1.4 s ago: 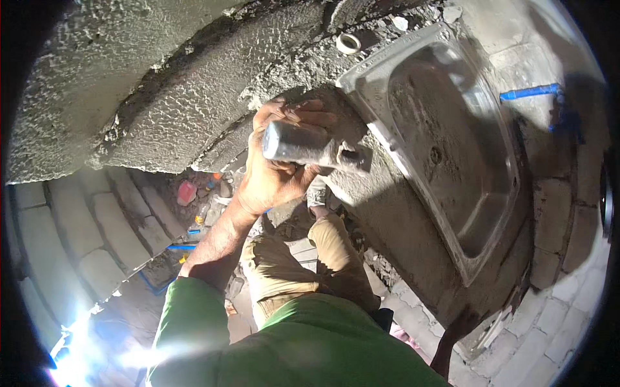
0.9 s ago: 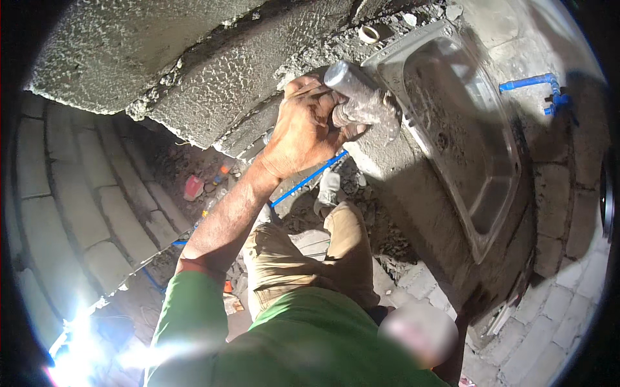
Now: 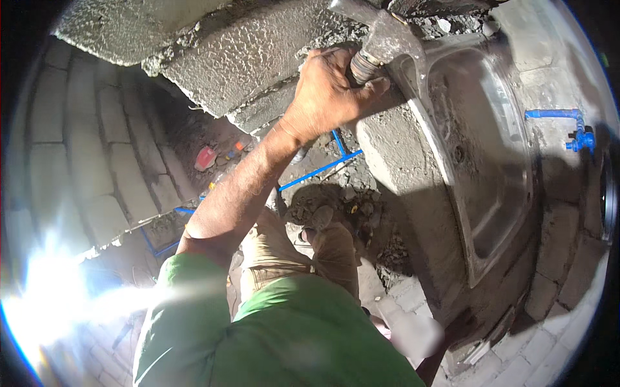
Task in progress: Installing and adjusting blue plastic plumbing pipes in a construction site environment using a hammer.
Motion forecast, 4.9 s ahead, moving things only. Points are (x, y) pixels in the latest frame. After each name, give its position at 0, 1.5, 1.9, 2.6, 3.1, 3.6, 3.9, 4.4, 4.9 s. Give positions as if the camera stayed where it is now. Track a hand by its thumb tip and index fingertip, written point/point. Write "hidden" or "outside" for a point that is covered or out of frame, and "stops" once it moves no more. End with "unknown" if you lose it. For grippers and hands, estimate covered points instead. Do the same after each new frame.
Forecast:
steel claw hammer: (378, 50) (371, 48) (375, 54) (364, 62) (378, 54) (374, 60) (382, 51) (385, 51) (361, 49)
right hand: (470, 307)/(472, 315) (467, 272)/(483, 248) (461, 268)/(481, 246) (461, 270)/(477, 255) (464, 263)/(478, 250) (470, 262)/(479, 255) (469, 260)/(479, 249) (467, 258)/(479, 244) (467, 264)/(476, 247)

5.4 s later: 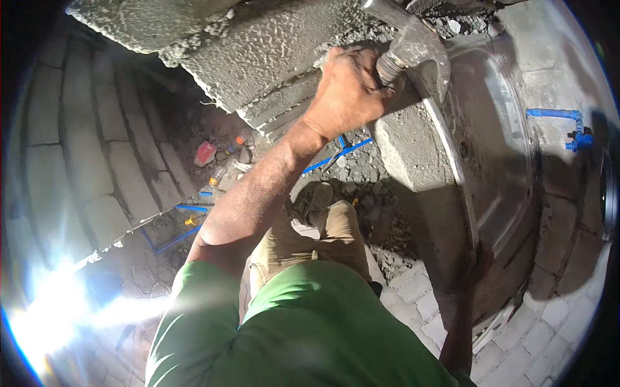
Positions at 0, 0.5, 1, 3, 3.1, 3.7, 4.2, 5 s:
steel claw hammer: (401, 54) (396, 59) (388, 77) (399, 56) (399, 56) (394, 77) (398, 56) (302, 203)
left hand: (396, 82)/(382, 70) (398, 88)/(388, 66) (382, 97)/(387, 74) (398, 85)/(387, 68) (397, 84)/(385, 68) (384, 96)/(386, 71) (397, 87)/(390, 67) (313, 215)/(310, 202)
right hand: (472, 253)/(482, 242) (470, 251)/(480, 241) (485, 255)/(482, 248) (489, 247)/(484, 242) (488, 247)/(484, 243) (484, 249)/(482, 251) (480, 246)/(482, 246) (479, 241)/(480, 244)

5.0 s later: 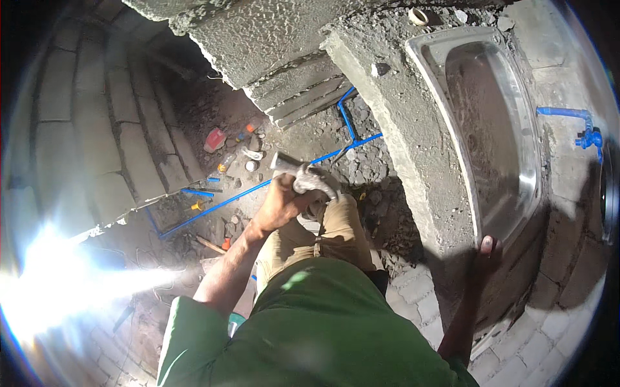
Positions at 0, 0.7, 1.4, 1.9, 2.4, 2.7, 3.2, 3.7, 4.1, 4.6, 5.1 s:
steel claw hammer: (305, 184) (267, 217) (247, 228) (220, 217) (221, 221) (231, 219) (376, 195) (543, 264) (522, 272) (491, 295) hidden
left hand: (315, 197)/(313, 183) (274, 229)/(268, 222) (264, 237)/(258, 230) (234, 225)/(234, 215) (236, 226)/(235, 226) (244, 222)/(244, 223) (381, 206)/(367, 175) (226, 141)/(186, 62) unknown
right hand: (485, 239)/(486, 242) (486, 236)/(492, 235) (494, 232)/(502, 232) (497, 229)/(502, 228) (501, 233)/(502, 230) (503, 223)/(504, 219) (361, 269)/(377, 220) (508, 239)/(512, 231) (510, 269)/(508, 269) (496, 279)/(499, 282) (502, 196)/(509, 177)

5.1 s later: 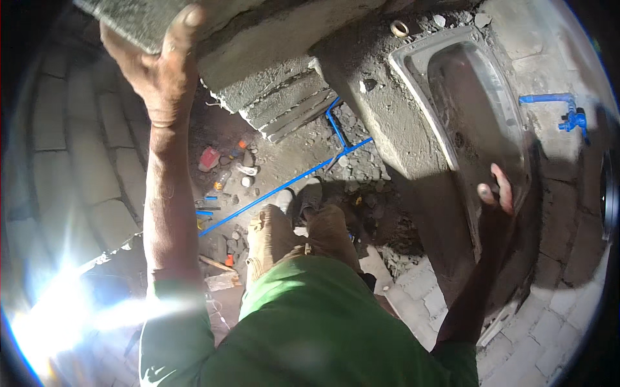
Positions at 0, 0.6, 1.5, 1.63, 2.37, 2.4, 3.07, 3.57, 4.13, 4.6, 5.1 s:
left hand: (186, 12)/(111, 13) (186, 10)/(118, 10) (204, 13)/(116, 13) (215, 6)/outside outside outside (176, 64)/(164, 35) (284, 162)/(278, 161) (344, 159)/(340, 151) (345, 162)/(341, 155) (338, 151)/(337, 150)
right hand: (493, 189)/(499, 169) (449, 178)/(469, 158) (453, 175)/(468, 157) (454, 176)/(470, 158) (338, 262)/(342, 259) (339, 263)/(343, 260) (349, 195)/(353, 195) (344, 150)/(350, 149) (344, 133)/(344, 139) (344, 142)/(346, 147) (344, 138)/(344, 141)

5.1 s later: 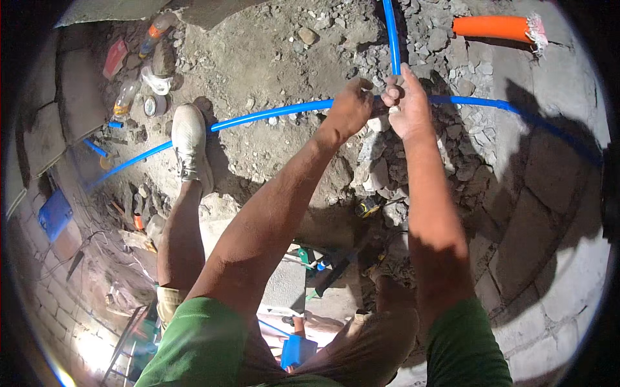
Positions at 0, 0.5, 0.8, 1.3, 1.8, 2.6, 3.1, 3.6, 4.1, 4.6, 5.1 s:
long blue plastic pipe with tee branch: (398, 99) (442, 145) (439, 162) (404, 102) stops
left hand: (370, 93)/(367, 88) (395, 93)/(391, 97) (399, 104)/(395, 107) (194, 48)/(196, 46) unknown
right hand: (403, 67)/(397, 75) (401, 94)/(395, 109) (409, 105)/(404, 118) (442, 106)/(440, 107) unknown

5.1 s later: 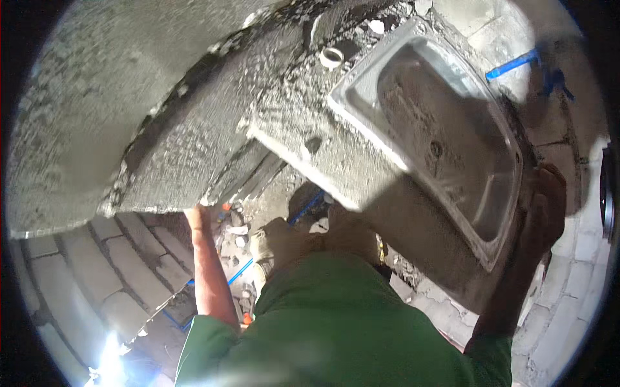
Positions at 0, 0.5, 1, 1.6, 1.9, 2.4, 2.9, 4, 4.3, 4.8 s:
left hand: (211, 188)/(207, 179) (211, 178)/(212, 168) (204, 182)/(205, 170) (203, 178)/(204, 168) (208, 187)/(202, 176) (212, 196)/(205, 187) (219, 186)/(210, 172) (281, 324)/(279, 310) (286, 340)/(286, 331) (277, 338)/(284, 332)
right hand: (537, 199)/(540, 182) (507, 260)/(514, 246) (475, 265)/(486, 249) (472, 263)/(481, 247) (469, 275)/(480, 252) (469, 271)/(477, 251) (471, 271)/(485, 250) (347, 301)/(349, 294) (339, 306)/(341, 299) (347, 341)/(349, 340)

